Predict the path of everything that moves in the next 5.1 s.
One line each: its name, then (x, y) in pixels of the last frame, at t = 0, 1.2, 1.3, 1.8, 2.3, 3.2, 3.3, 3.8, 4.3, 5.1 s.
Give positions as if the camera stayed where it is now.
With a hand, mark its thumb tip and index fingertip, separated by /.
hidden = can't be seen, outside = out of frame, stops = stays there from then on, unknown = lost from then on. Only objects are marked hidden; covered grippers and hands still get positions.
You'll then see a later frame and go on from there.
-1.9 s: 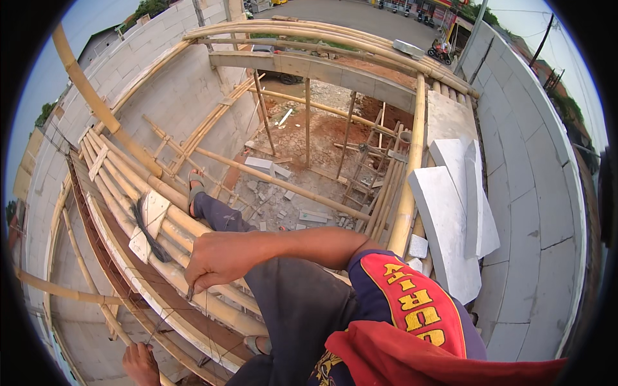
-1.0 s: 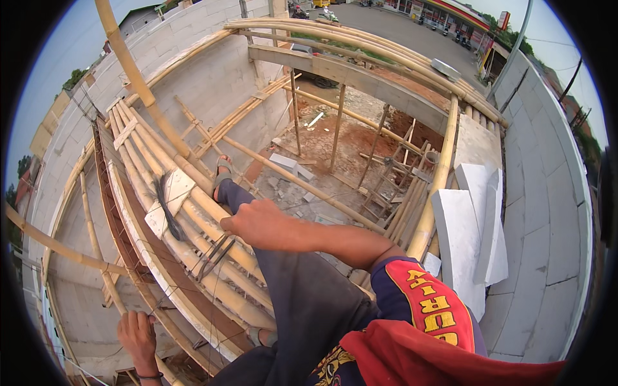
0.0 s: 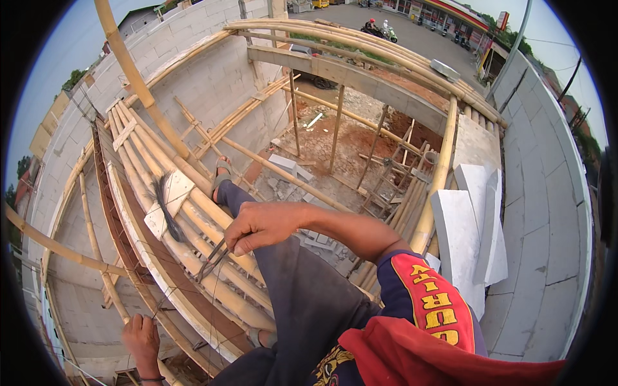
twisted length of thin tie wire: (188, 280) (195, 268) (198, 271) (197, 259) (208, 252) (208, 286) (206, 287) (191, 268) (192, 256) (186, 274)
left hand: (153, 323)/(148, 327) (153, 321)/(148, 325) (162, 320)/(157, 324) (163, 317)/(163, 322) (174, 322)/(184, 338) (151, 322)/(141, 331) (148, 325)/(137, 334) (137, 330)/(128, 342) (138, 331)/(129, 341) (121, 338)/(118, 348)
right hand: (238, 252)/(238, 248) (243, 234)/(245, 225) (241, 242)/(240, 230) (239, 218)/(239, 212) (247, 202)/(245, 195) (273, 244)/(276, 241) (270, 250)/(272, 249) (261, 223)/(265, 225) (260, 202)/(262, 200) (267, 224)/(271, 225)

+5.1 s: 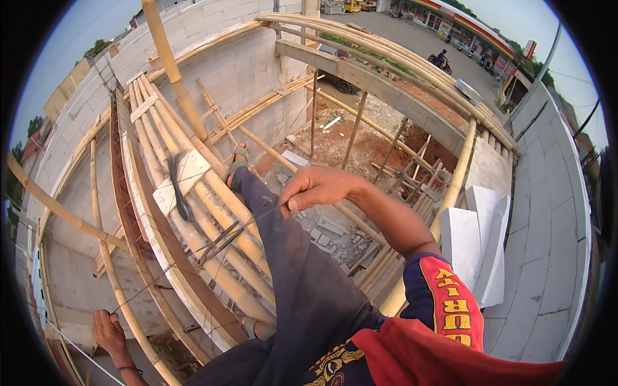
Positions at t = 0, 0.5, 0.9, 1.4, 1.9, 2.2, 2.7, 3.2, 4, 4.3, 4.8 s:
twisted length of thin tie wire: (196, 253) (192, 267) (199, 291) (192, 255) (239, 224) stops
thin strand of tie wire: hidden hidden hidden hidden hidden hidden hidden hidden (181, 225) (179, 223) (184, 240)
left hand: (113, 309)/(107, 319) (134, 329)/(128, 337) (176, 368)/(172, 370) (171, 295)/(170, 291) (191, 226)/(189, 222) (187, 226)/(186, 223) (187, 225)/(186, 223) (183, 224)/(181, 224) (181, 226)/(179, 227) (178, 228)/(177, 228) (199, 298)/(194, 292)
right hand: (291, 212)/(293, 215) (271, 215)/(272, 212) (251, 233)/(252, 231) (229, 232)/(230, 229) (214, 242)/(216, 239) (213, 246)/(214, 244) (213, 247)/(216, 245) (214, 248)/(217, 246) (193, 229)/(188, 225) (195, 229)/(191, 225) (195, 221)/(195, 219)

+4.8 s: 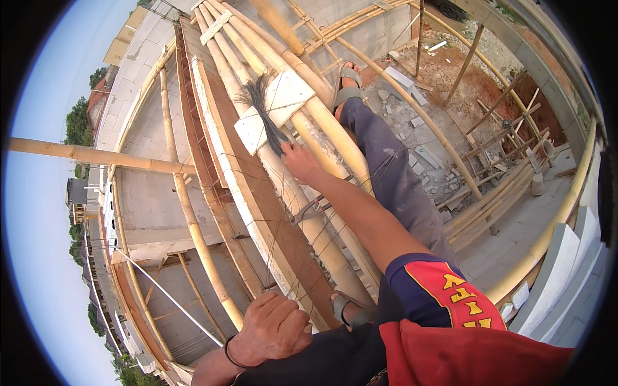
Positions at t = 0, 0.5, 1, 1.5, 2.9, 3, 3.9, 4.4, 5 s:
thin strand of tie wire: (277, 232) (281, 297) (260, 265) (276, 255) (296, 304) (298, 306) (304, 309) stops
left hand: (294, 317)/(289, 315) (271, 328)/(267, 330) (223, 272)/(216, 275) (243, 267)/(238, 262) (286, 310)/(285, 309) (287, 311)/(286, 310) (295, 315)/(296, 311) stops
right hand: (290, 162)/(290, 158) (300, 291)/(287, 270) (324, 260)/(313, 256) (335, 257)/(330, 251) (308, 307)/(309, 300) (309, 309)/(310, 301) (310, 307)/(309, 296) (312, 305)/(313, 300) (319, 307)/(322, 305)

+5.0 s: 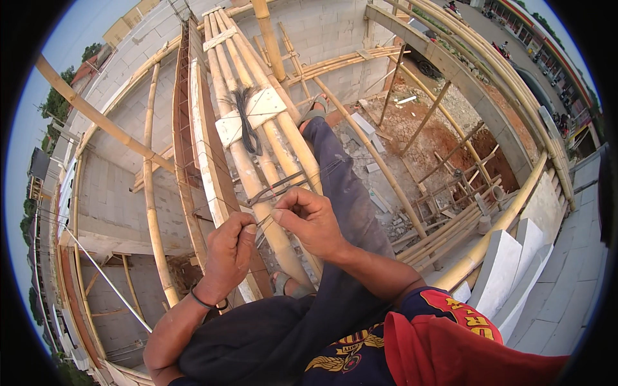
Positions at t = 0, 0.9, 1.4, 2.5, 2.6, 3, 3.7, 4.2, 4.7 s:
thin strand of tie wire: (264, 221) (258, 222) (250, 223) (252, 229) (251, 228) (252, 228) (258, 237) (250, 227) (253, 225)
left hand: (252, 225)/(253, 224) (250, 225)/(250, 224) (239, 229)/(239, 232) (242, 232)/(244, 231) (242, 230)/(243, 230) (239, 232)/(241, 230) (246, 241)/(246, 239) (237, 231)/(237, 230) (225, 231)/(225, 236)
right hand: (274, 214)/(276, 215) (275, 216)/(277, 212) (271, 231)/(268, 223) (264, 241)/(274, 230) (269, 235)/(278, 224) (277, 232)/(279, 224) (267, 237)/(274, 234) (276, 226)/(274, 217) (286, 220)/(295, 215)

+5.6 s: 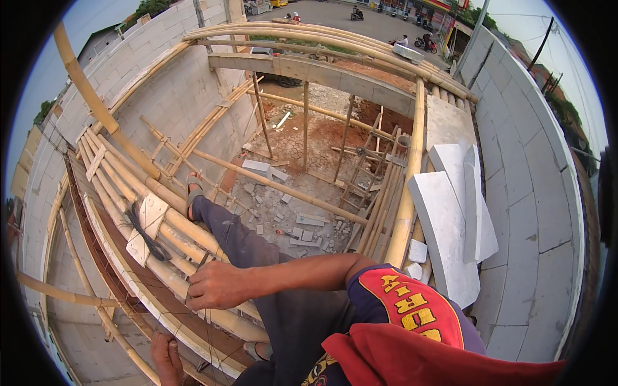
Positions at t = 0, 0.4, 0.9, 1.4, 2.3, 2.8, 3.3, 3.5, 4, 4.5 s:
thin strand of tie wire: (182, 323) (175, 323) (180, 329) (185, 333) (182, 323) (182, 326) (184, 321) (189, 339) (189, 334) (189, 327)
left hand: (171, 341)/(172, 340) (164, 340)/(161, 338) (168, 343)/(162, 339) (169, 345)/(166, 343) (166, 347)/(165, 347) (152, 344)/(151, 348) (166, 344)/(163, 351) (164, 344)/(160, 350) stops
right hand: (202, 305)/(199, 301) (197, 303)/(190, 300) (199, 321)/(202, 320) (209, 332)/(213, 328) (201, 303)/(208, 302) (211, 313)/(214, 305) (214, 298)/(219, 289) (224, 333)/(225, 326) (222, 326)/(226, 320) (217, 309)/(223, 305)

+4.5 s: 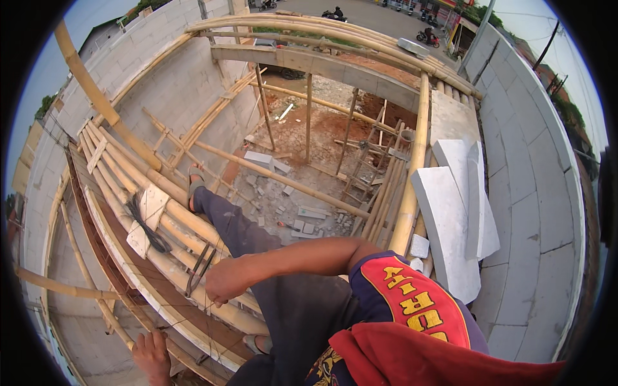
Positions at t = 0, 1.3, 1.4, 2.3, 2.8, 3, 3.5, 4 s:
thin strand of tie wire: (188, 319) (177, 302) (177, 300) (184, 308) (185, 308) (184, 296) (187, 296) (189, 309)
left hand: (162, 335)/(158, 341) (159, 334)/(154, 339) (157, 333)/(153, 339) (166, 339)/(159, 343) (164, 338)/(158, 345) (166, 337)/(160, 343) (161, 335)/(156, 342) (173, 329)/(169, 332)
right hand: (218, 302)/(223, 297) (206, 268)/(204, 261) (210, 266)/(210, 260) (215, 279)/(218, 280) (218, 280)/(222, 279) (215, 259)/(221, 253) (225, 260)/(226, 253) (215, 293)/(211, 286)

